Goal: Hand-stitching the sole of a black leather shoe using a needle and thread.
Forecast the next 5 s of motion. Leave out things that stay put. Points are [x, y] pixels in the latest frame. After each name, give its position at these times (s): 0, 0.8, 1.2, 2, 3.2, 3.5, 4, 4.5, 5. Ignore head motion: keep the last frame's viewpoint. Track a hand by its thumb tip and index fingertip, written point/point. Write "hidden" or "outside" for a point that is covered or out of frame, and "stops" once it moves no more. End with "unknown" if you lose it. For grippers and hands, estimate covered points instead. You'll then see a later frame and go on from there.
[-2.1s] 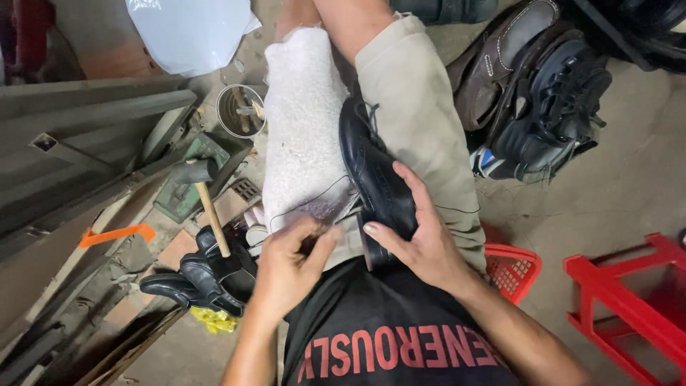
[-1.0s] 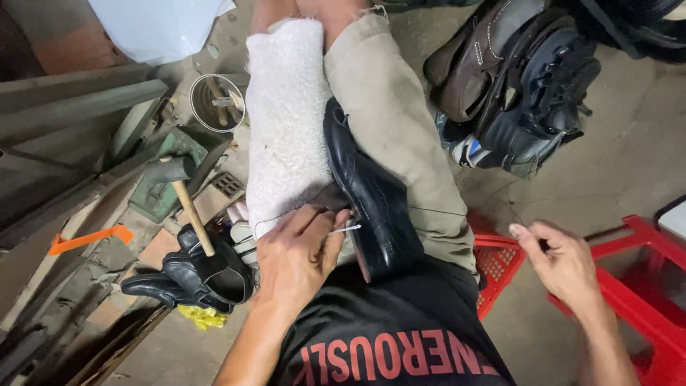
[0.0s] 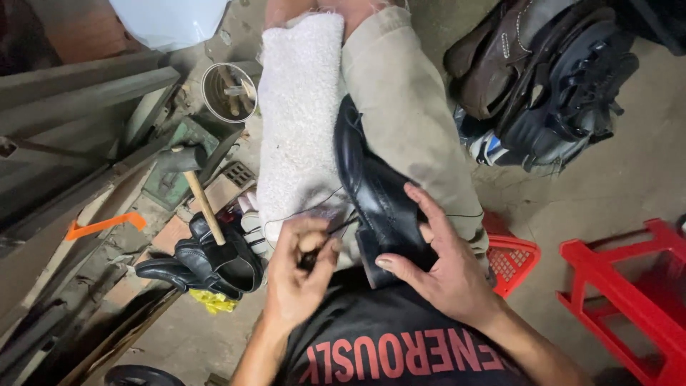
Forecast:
black leather dress shoe: [379, 197] [390, 200] [389, 201] [380, 201] [405, 187] [397, 187] [409, 200] [405, 203] [402, 211]
stitching awl needle: [332, 233] [343, 226] [341, 232] [336, 242] [380, 247] [444, 227] [433, 231] [403, 232] [377, 237]
dark sewing thread: [319, 204] [315, 215] [313, 220] [302, 222] [309, 212] stops
left hand: [332, 249]/[325, 229] [339, 244]/[344, 216] [133, 302]/[127, 293] [337, 234]/[353, 218] [358, 291]/[364, 258] [416, 265]/[430, 238] [411, 264]/[425, 235] [378, 269]/[392, 237] [351, 263]/[372, 239]
right hand: [384, 262]/[410, 188] [410, 257]/[432, 178] [437, 235]/[432, 231] [437, 225]/[421, 217] [461, 200]/[442, 182] [459, 197]/[452, 201] [469, 211]/[451, 194] [444, 224]/[425, 202] [410, 265]/[405, 248]

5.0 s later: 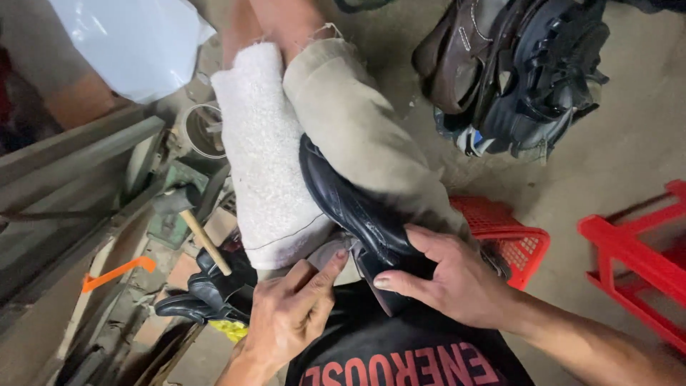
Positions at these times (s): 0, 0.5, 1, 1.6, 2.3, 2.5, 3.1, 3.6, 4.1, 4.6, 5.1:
black leather dress shoe: [367, 222] [364, 205] [368, 202] [368, 206] [354, 224] [354, 224] [361, 222] [357, 221] stops
stitching awl needle: [346, 251] [355, 229] [358, 226] [361, 224] [332, 249] [320, 252] [338, 246] [334, 244] [331, 242] [327, 241] [255, 273]
dark sewing thread: [289, 233] [289, 233] [289, 233] [289, 233] [285, 233] [284, 233] [281, 233] [278, 233] [277, 233] [280, 232] [297, 255]
left hand: [326, 281]/[339, 254] [344, 266]/[351, 229] [342, 257]/[360, 230] [324, 269]/[361, 224] [320, 268]/[333, 242] [315, 265]/[325, 244] [339, 255]/[345, 242] [337, 252]/[342, 238] [337, 252]/[336, 241] [339, 250]/[309, 261] [255, 275]/[242, 289]
right hand: [377, 277]/[374, 259] [379, 254]/[378, 230] [384, 249]/[374, 221] [386, 255]/[384, 217] [507, 184]/[515, 179] [435, 216]/[433, 199] [402, 235]/[399, 232] [375, 236]/[384, 248] [369, 244]/[364, 235] [382, 245]/[377, 252] [386, 246]/[396, 256]

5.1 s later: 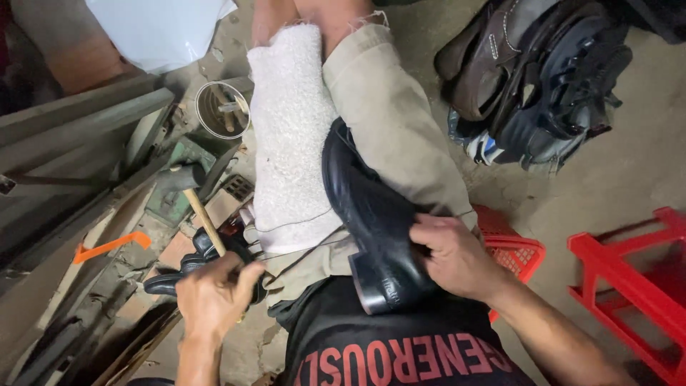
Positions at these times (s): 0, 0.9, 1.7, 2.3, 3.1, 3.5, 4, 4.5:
stitching awl needle: [264, 261] [327, 230] [316, 325] [333, 248] [268, 334] [296, 306] [330, 273] [352, 273]
dark sewing thread: [305, 247] [315, 220] [303, 233] [321, 218] [311, 266] [304, 247] [311, 240] [356, 251]
left hand: [266, 263]/[248, 275] [331, 235]/[325, 233] [331, 306]/[323, 331] [339, 247]/[326, 227] [281, 348]/[283, 348] [266, 266]/[257, 238] [328, 268]/[344, 245] [340, 262]/[366, 241]
right hand: [401, 246]/[411, 257] [458, 346]/[461, 291] [364, 305]/[369, 238] [462, 257]/[439, 249] [432, 247]/[419, 226] [434, 239]/[451, 253] [457, 238]/[439, 224] [450, 264]/[438, 252]

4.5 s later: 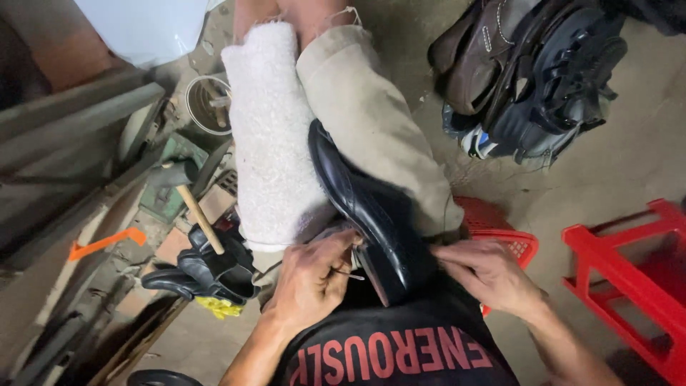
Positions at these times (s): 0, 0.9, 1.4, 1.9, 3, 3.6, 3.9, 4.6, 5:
black leather dress shoe: [373, 214] [392, 190] [387, 191] [391, 188] [381, 200] [386, 196] [387, 199] [367, 213] [367, 210]
stitching awl needle: [345, 273] [360, 226] [413, 207] [407, 209] [377, 235] [384, 227] [385, 226] [348, 236] [341, 230]
dark sewing thread: [348, 252] [315, 208] [315, 208] [315, 208] [315, 208] hidden hidden [298, 221] [294, 221]
left hand: [333, 263]/[359, 242] [345, 266]/[349, 234] [390, 248]/[406, 211] [389, 251]/[401, 212] [340, 276]/[375, 245] [358, 261]/[385, 233] [364, 254]/[386, 220] [340, 254]/[347, 233] [332, 247]/[342, 225]
right hand: [442, 264]/[431, 252] [467, 183]/[460, 192] [462, 190]/[448, 174] [466, 194]/[444, 179] [401, 252]/[392, 232] [408, 247]/[398, 225] [405, 252]/[396, 227] [420, 226]/[412, 209] [426, 233]/[412, 224]

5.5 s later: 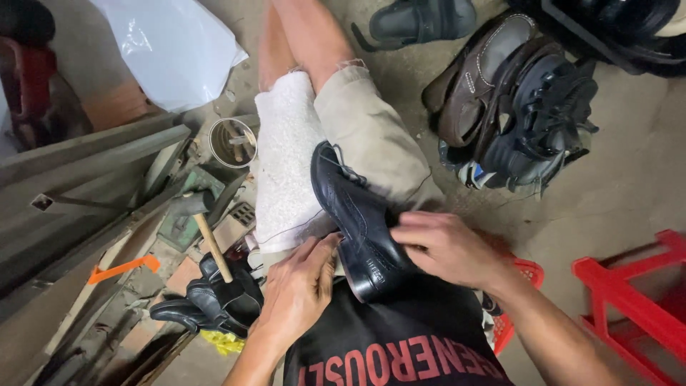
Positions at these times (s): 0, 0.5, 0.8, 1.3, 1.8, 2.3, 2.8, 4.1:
black leather dress shoe: [359, 222] [355, 223] [355, 223] [356, 219] [354, 217] [362, 219] [365, 220] [341, 198]
stitching awl needle: [337, 239] [331, 242] [330, 241] [333, 235] [333, 234] [333, 247] [261, 268] [287, 253]
left hand: [329, 255]/[339, 236] [324, 260]/[333, 241] [322, 262]/[331, 241] [325, 257]/[334, 234] [313, 256]/[334, 233] [338, 267]/[328, 254] [272, 278]/[257, 284] [309, 253]/[311, 261]
right hand: [404, 243]/[398, 242] [428, 223]/[421, 209] [410, 252]/[406, 242] [393, 234]/[384, 229] [370, 238]/[368, 235] [410, 244]/[413, 253] [406, 237]/[413, 246] [327, 260]/[340, 205]

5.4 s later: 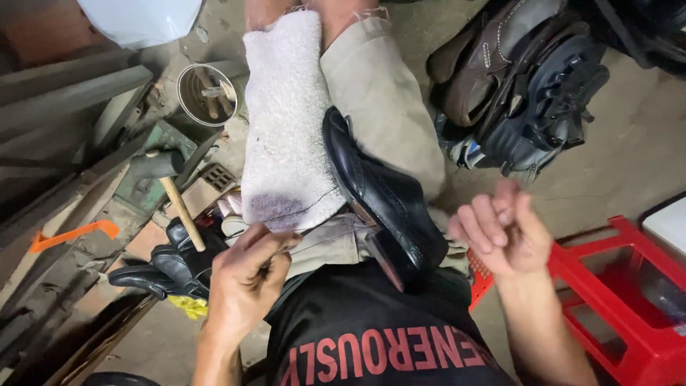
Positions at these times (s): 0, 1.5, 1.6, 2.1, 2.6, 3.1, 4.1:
stitching awl needle: [277, 252] [363, 229] [371, 224] [298, 279] [323, 260] [345, 243] [366, 240]
dark sewing thread: [316, 220] [293, 216] [294, 215] [341, 251] [304, 235] [298, 228] [278, 250]
left hand: [277, 252]/[289, 265] [365, 230]/[358, 223] [368, 227]/[364, 215] [301, 288]/[299, 292] [248, 244]/[249, 221] [337, 251]/[355, 235] [360, 246]/[365, 249]
right hand: [517, 197]/[503, 218] [389, 255]/[421, 201] [388, 257]/[420, 202] [387, 277]/[420, 202] [439, 230]/[437, 237] [549, 235]/[536, 254] [434, 277]/[437, 213]

